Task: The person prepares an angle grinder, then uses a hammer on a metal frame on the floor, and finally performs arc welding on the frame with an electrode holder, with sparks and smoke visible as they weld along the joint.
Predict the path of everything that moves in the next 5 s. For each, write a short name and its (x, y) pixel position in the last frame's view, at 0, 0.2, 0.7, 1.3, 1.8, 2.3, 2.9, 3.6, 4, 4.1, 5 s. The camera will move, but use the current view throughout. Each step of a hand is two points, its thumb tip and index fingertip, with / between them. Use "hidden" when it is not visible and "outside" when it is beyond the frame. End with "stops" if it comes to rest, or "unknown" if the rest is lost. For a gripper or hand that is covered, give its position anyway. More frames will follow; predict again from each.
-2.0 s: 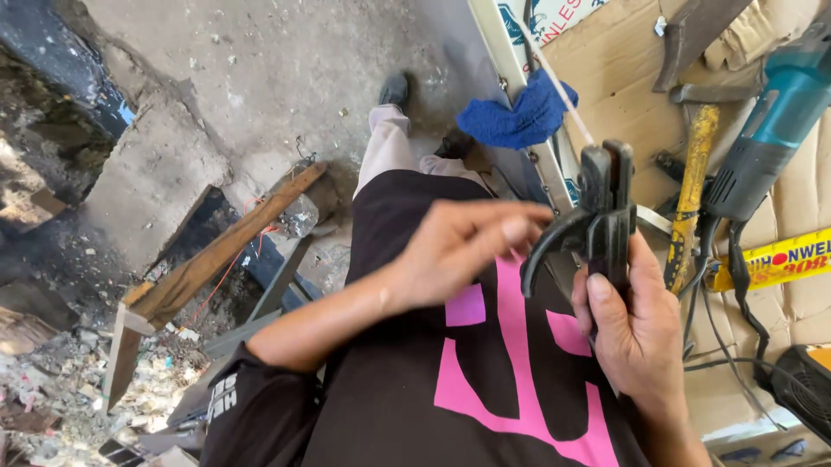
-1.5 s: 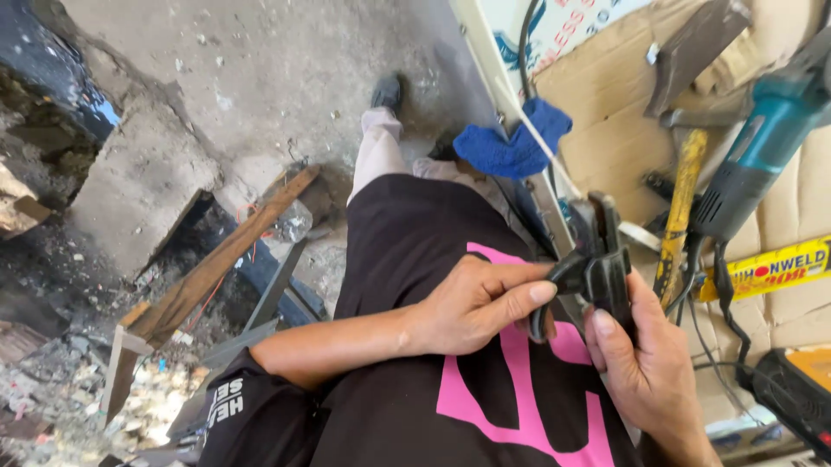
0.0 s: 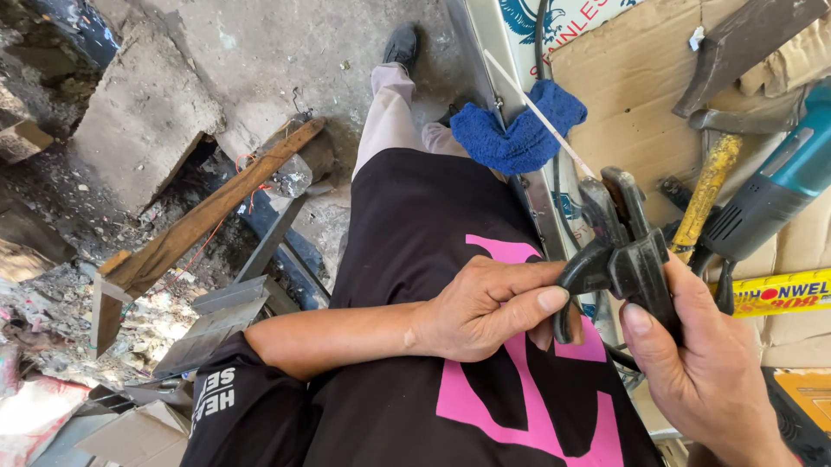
black electrode holder with welding rod: (631, 262) (626, 262) (621, 255) (616, 257) (616, 254) (612, 258) (632, 256) (630, 241) (627, 240) (626, 240) (637, 241)
left hand: (552, 293)/(590, 277) (546, 294)/(589, 274) (544, 289)/(581, 290) (546, 290)/(587, 291) (544, 289)/(580, 303) (542, 291)/(574, 310) (552, 304)/(593, 309) (550, 284)/(599, 292) (546, 283)/(599, 277) (544, 282)/(600, 274) (542, 282)/(575, 284)
right hand: (634, 315)/(654, 256) (629, 313)/(650, 252) (627, 312)/(645, 250) (627, 312)/(644, 254) (625, 311)/(643, 255) (622, 310)/(642, 252) (648, 325)/(666, 261) (643, 313)/(657, 249) stops

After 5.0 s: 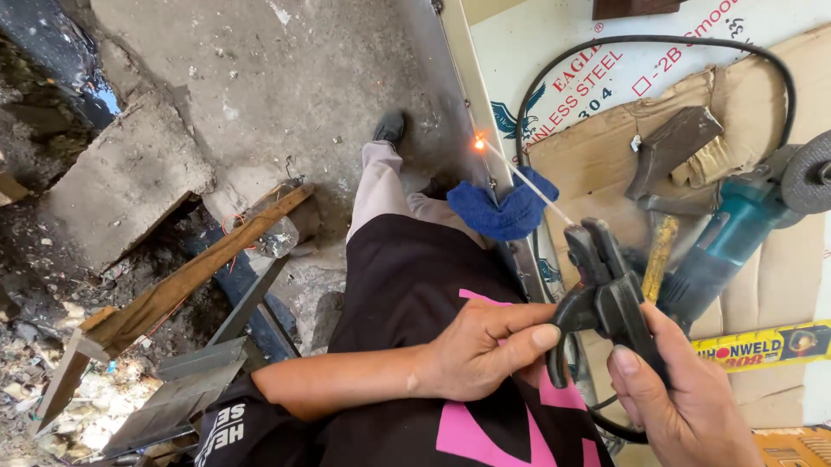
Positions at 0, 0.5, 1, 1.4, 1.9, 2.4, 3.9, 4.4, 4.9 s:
black electrode holder with welding rod: (613, 297) (642, 298) (600, 250) (583, 230) (576, 222) (574, 220) (606, 231) (589, 201) (563, 128)
blue cloth: (503, 209) (508, 180) (475, 132) (475, 132) (475, 132) (475, 132) (488, 138) (451, 58) (450, 68)
left hand: (542, 329)/(568, 332) (502, 186)/(499, 167) (514, 296)/(551, 266) (506, 275)/(546, 255) (500, 263)/(540, 245) (496, 258)/(537, 239) (471, 153)/(458, 127) (435, 93)/(427, 61) (453, 160)/(508, 152)
right hand: (625, 360)/(622, 306) (637, 357)/(636, 302) (600, 306)/(598, 259) (591, 296)/(595, 243) (582, 291)/(587, 236) (580, 288)/(586, 235) (595, 291)/(595, 245) (571, 262)/(581, 215) (575, 185)/(568, 141)

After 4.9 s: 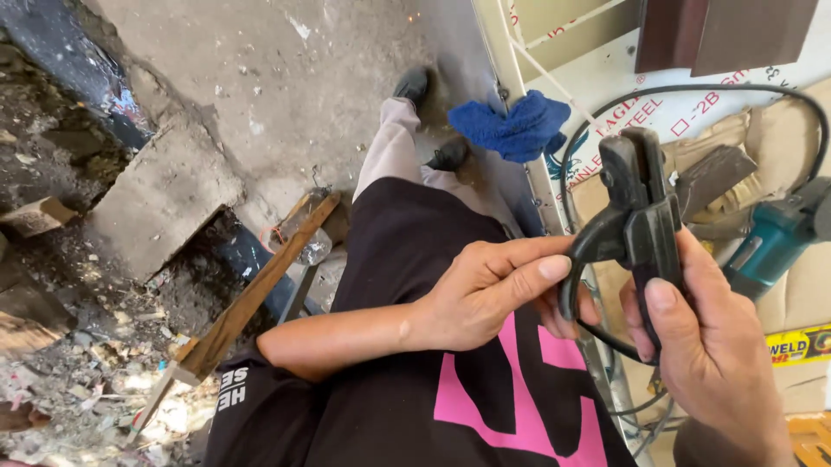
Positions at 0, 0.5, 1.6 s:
black electrode holder with welding rod: (647, 228) (631, 195) (621, 185)
left hand: (554, 261)/(593, 242) (556, 224)/(602, 228) (553, 210)/(597, 207)
right hand: (657, 276)/(644, 226) (644, 250)/(639, 199) (632, 238)/(624, 197)

